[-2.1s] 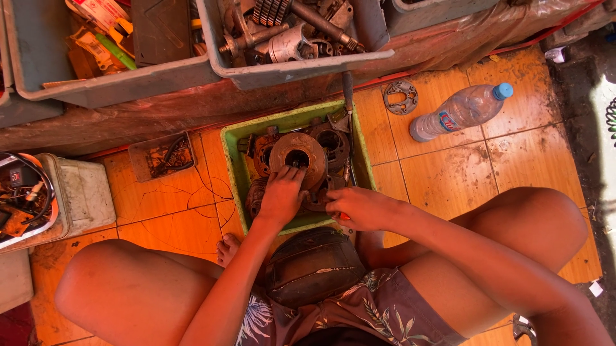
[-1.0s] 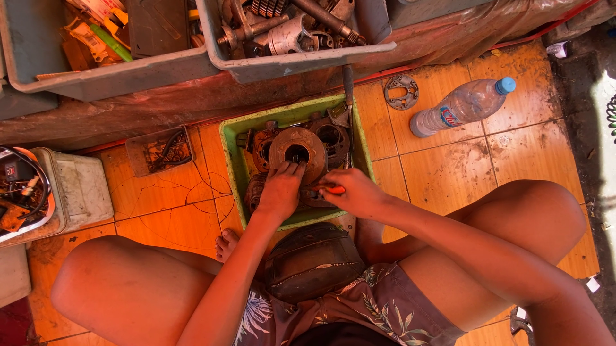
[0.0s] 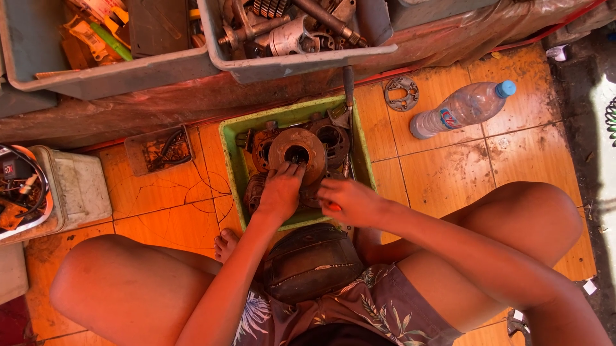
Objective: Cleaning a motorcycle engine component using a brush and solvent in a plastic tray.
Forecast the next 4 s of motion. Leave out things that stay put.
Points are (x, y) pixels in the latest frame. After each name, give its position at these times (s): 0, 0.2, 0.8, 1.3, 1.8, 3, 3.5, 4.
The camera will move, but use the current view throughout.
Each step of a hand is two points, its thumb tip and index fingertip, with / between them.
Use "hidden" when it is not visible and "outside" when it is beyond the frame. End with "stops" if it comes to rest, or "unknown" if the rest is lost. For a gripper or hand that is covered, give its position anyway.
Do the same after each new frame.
paintbrush with orange-red handle: (323, 200) (332, 198) (321, 208) (341, 178) (326, 209) (334, 197) (321, 215) (325, 203)
right hand: (324, 206)/(321, 201) (327, 198)/(324, 190) (323, 216)/(318, 212) (346, 187)/(339, 177) (328, 222)/(322, 215) (334, 204)/(327, 194) (326, 223)/(319, 219) (327, 205)/(324, 199)

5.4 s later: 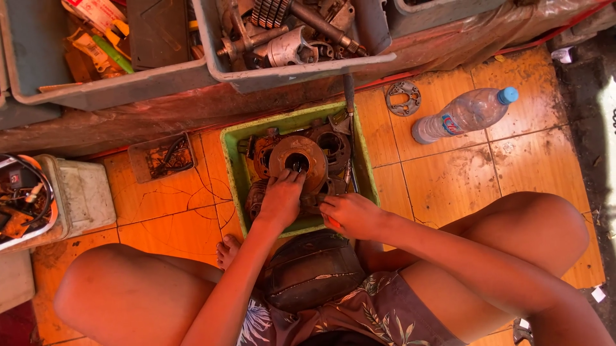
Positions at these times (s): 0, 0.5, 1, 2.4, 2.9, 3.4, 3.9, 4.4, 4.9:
paintbrush with orange-red handle: (323, 211) (323, 218) (326, 217) (324, 216) (342, 175) (333, 189) (319, 222) (328, 215) (317, 220)
left hand: (294, 198)/(303, 173) (292, 195)/(304, 172) (292, 193)/(304, 170) (291, 195)/(303, 170) (291, 196)/(302, 172) (290, 197)/(301, 171) (292, 191)/(301, 165) stops
right hand: (326, 216)/(328, 212) (325, 222)/(326, 215) (340, 218)/(328, 208) (330, 222)/(322, 215) (345, 186)/(339, 173) (335, 203)/(330, 188) (311, 227)/(312, 223) (323, 210)/(319, 207) (314, 224)/(311, 222)

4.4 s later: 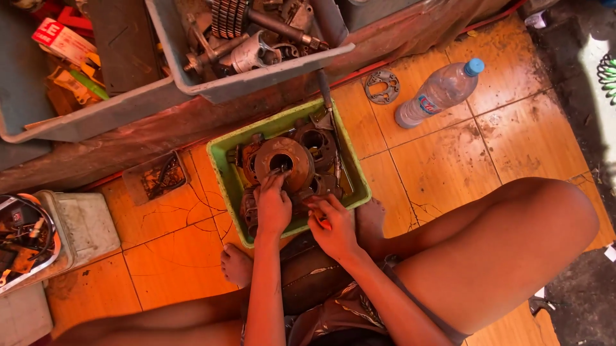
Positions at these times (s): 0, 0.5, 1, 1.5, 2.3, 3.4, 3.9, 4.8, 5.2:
paintbrush with orange-red handle: (316, 213) (306, 219) (332, 199) (336, 193) (336, 190) (334, 187) (337, 197) (352, 177) (355, 179)
finned engine cylinder block: (286, 169) (286, 167) (287, 170) (287, 169) (288, 168) (287, 167) (281, 169) (299, 170) (301, 173)
left hand: (281, 192)/(291, 169) (280, 190)/(291, 166) (282, 189)/(292, 169) (286, 186)/(291, 171) (287, 183)/(290, 174) (291, 178)/(292, 171) (310, 159)/(283, 163) (299, 159)/(271, 166) (287, 152)/(276, 166)
right hand: (310, 209)/(307, 206) (304, 224)/(300, 223) (327, 198)/(325, 197) (334, 186)/(325, 192) (337, 184)/(330, 184) (335, 189)/(334, 183) (334, 188)/(340, 187) (363, 175)/(350, 175) (365, 176)/(356, 182)

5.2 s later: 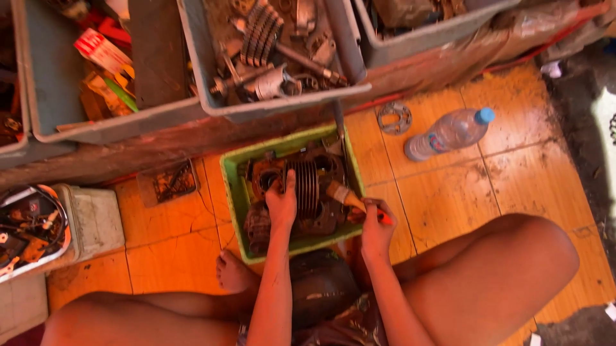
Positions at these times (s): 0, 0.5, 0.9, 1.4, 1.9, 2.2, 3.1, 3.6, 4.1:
paintbrush with orange-red handle: (357, 203) (320, 203) (314, 185) (302, 191) (306, 158) (310, 141) (313, 130) (299, 168) (301, 172)
finned engine cylinder block: (305, 189) (295, 179) (304, 188) (302, 187) (304, 196) (309, 193) (308, 189) (307, 189) (303, 192)
left hand: (293, 169)/(281, 180) (264, 165)/(268, 167) (264, 174)/(270, 174) (258, 176)/(268, 174) (259, 175)/(266, 179) (268, 173)/(273, 175) (267, 170)/(275, 178) (262, 170)/(267, 171) (260, 168)/(267, 169)
right hand: (367, 201)/(358, 206) (321, 208)/(319, 197) (313, 191)/(313, 185) (297, 190)/(294, 190) (301, 154)/(299, 153) (310, 135)/(307, 135) (312, 123)/(313, 129) (298, 164)/(299, 164) (305, 185)/(299, 179)

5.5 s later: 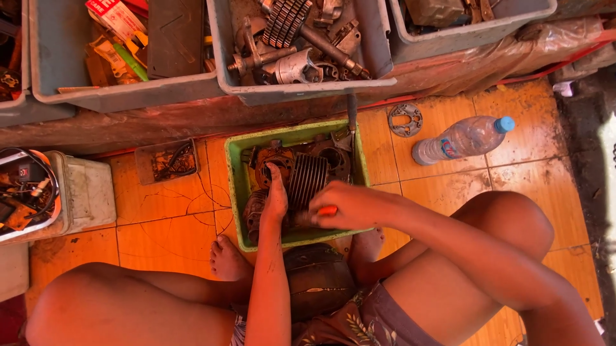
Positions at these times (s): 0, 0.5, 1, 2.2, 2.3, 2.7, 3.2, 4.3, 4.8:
paintbrush with orange-red handle: (315, 214) (330, 180) (330, 189) (347, 162) (351, 164) (341, 182) (336, 175) (324, 162) (334, 150)
finned engine cylinder block: (308, 183) (307, 186) (306, 184) (313, 203) (310, 209) (310, 204) (308, 208) (314, 211) (314, 199)
left hand: (267, 181)/(272, 169) (270, 190)/(276, 174) (265, 189)/(271, 175) (305, 177)/(288, 183) (305, 184)/(288, 189) (301, 178)/(284, 186) (287, 176)/(283, 178) (283, 177)/(285, 177) (280, 170)/(284, 174)
right hand: (317, 213)/(318, 218) (329, 194)/(334, 198) (330, 192)/(329, 195) (348, 161)/(345, 151) (349, 165)/(346, 155) (344, 178)/(341, 172) (337, 172)/(338, 173) (322, 155)/(324, 158) (331, 149)/(334, 152)

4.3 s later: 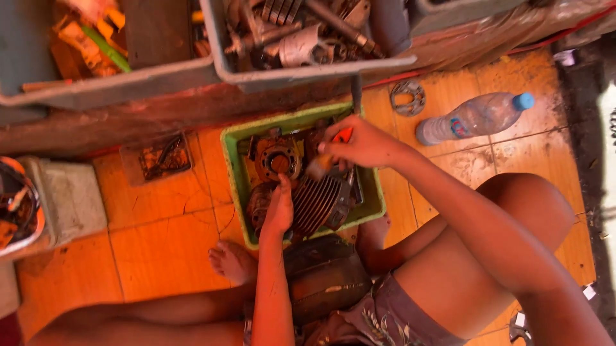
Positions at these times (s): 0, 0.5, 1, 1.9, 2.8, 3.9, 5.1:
paintbrush with orange-red handle: (330, 152) (341, 137) (337, 145) (327, 187) (328, 213) (337, 238) (337, 225)
finned engine cylinder block: (317, 202) (317, 190) (312, 190) (316, 182) (324, 183) (320, 183) (309, 177)
left hand: (282, 167)/(282, 166) (280, 161)/(282, 163) (273, 161)/(274, 159) (286, 162)/(284, 156) (291, 167)/(288, 156) (320, 164)/(302, 164) (280, 158)/(278, 171)
right hand: (328, 144)/(330, 147) (337, 136)/(340, 140) (335, 153)/(335, 153) (322, 200)/(321, 199) (330, 224)/(331, 223) (332, 247)/(342, 247) (334, 230)/(336, 224)

